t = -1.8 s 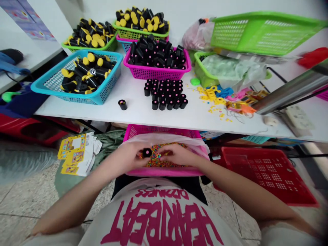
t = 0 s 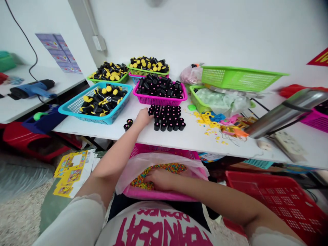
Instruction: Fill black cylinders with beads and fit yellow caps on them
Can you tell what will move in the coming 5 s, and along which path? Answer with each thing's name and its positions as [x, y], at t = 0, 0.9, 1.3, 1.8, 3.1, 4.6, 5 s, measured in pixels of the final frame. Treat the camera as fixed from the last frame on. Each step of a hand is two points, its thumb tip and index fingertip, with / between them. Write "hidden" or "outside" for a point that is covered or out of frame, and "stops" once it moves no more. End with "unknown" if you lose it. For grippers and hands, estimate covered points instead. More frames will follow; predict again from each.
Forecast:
black cylinder with pink dot: [151, 111] [152, 175] [152, 172] [124, 128] [127, 126] stops
black cylinder with pink dot: hidden [152, 112] [152, 112] [152, 112] [148, 179] [122, 130] hidden
left hand: [153, 116]/[150, 111] [153, 180]/[157, 172] [153, 178]/[157, 169] [127, 132]/[118, 118] [148, 182]/[153, 178] [127, 132]/[124, 128] [136, 118]/[130, 113]
right hand: [152, 184]/[145, 185] [161, 171]/[153, 171] [163, 170]/[154, 165] [161, 174]/[157, 177] [160, 179]/[154, 176] [155, 168]/[150, 167] unknown

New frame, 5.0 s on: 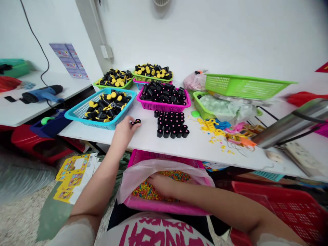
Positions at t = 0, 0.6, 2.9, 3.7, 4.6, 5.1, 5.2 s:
black cylinder with pink dot: [156, 113] [154, 113] [128, 124] stops
black cylinder with pink dot: [160, 133] [160, 133] [158, 132] [148, 188] [123, 139] [126, 134] [127, 133]
left hand: [139, 124]/[134, 119] [154, 118]/[154, 112] [161, 135]/[159, 129] [147, 194]/[154, 184] [128, 144]/[122, 132] [136, 135]/[135, 128] [152, 132]/[152, 126]

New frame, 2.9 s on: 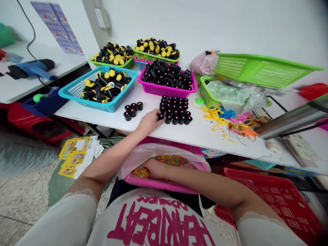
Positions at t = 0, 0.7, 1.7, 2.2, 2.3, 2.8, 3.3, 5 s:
black cylinder with pink dot: [160, 117] [148, 170] [123, 122] [127, 117] [128, 116] [128, 116] [128, 116] hidden
black cylinder with pink dot: hidden [162, 110] [162, 110] [162, 110] [162, 110] [162, 115] [146, 164] [130, 114]
left hand: [162, 121]/[161, 114] [147, 175]/[154, 166] [129, 127]/[122, 115] [137, 118]/[136, 111] [154, 117]/[154, 110] [163, 120]/[161, 113] [146, 168]/[152, 162] [133, 120]/[125, 107]
right hand: [149, 171]/[138, 170] [159, 163]/[150, 162] [171, 164]/[169, 165] [153, 170]/[145, 168] unknown

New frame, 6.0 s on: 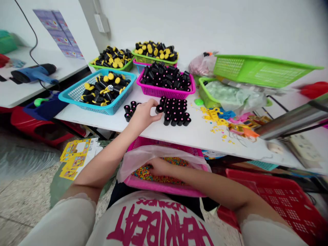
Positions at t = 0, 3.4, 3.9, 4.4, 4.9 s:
black cylinder with pink dot: [159, 109] [126, 116] stops
black cylinder with pink dot: hidden [158, 100] [145, 171] [147, 167] [147, 167]
left hand: [160, 114]/[158, 106] [161, 104]/[160, 97] [146, 175]/[151, 168] [147, 173]/[153, 163] [148, 175]/[154, 165]

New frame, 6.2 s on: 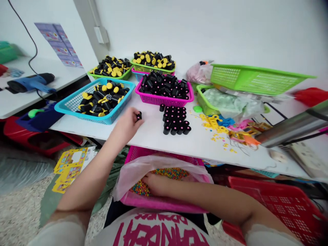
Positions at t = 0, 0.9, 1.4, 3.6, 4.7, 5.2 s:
black cylinder with pink dot: [162, 108] [148, 158] [144, 185] [128, 130] [128, 130] hidden
black cylinder with pink dot: [167, 130] [167, 130] [167, 130] [163, 143] [148, 183] [123, 134]
left hand: [142, 121]/[138, 115] [149, 164]/[153, 154] [144, 190]/[151, 179] [166, 148]/[166, 141] [149, 188]/[154, 176] [128, 137]/[120, 126]

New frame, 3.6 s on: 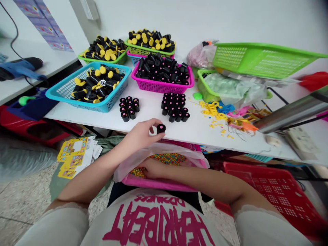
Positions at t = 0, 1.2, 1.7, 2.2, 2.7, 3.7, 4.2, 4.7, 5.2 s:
black cylinder with pink dot: [161, 129] [146, 167] [120, 122] [123, 117] [123, 117] [123, 117] [123, 117] hidden hidden
black cylinder with pink dot: [165, 111] [165, 111] [165, 111] [165, 111] [161, 113] [147, 167] [124, 134] [121, 119] [121, 118]
left hand: [164, 134]/[163, 127] [147, 171]/[152, 160] [125, 125]/[117, 113] [153, 119]/[153, 110] [162, 117]/[159, 112] [147, 172]/[152, 159] [127, 139]/[125, 130] [123, 124]/[114, 112] [169, 122]/[168, 113]
right hand: [144, 172]/[131, 172] [160, 163]/[149, 160] [162, 168]/[159, 172] [144, 170]/[138, 169] [141, 171]/[129, 171] [148, 167]/[143, 163] [173, 161]/[165, 164] [156, 151]/[150, 148] [152, 175]/[146, 176]

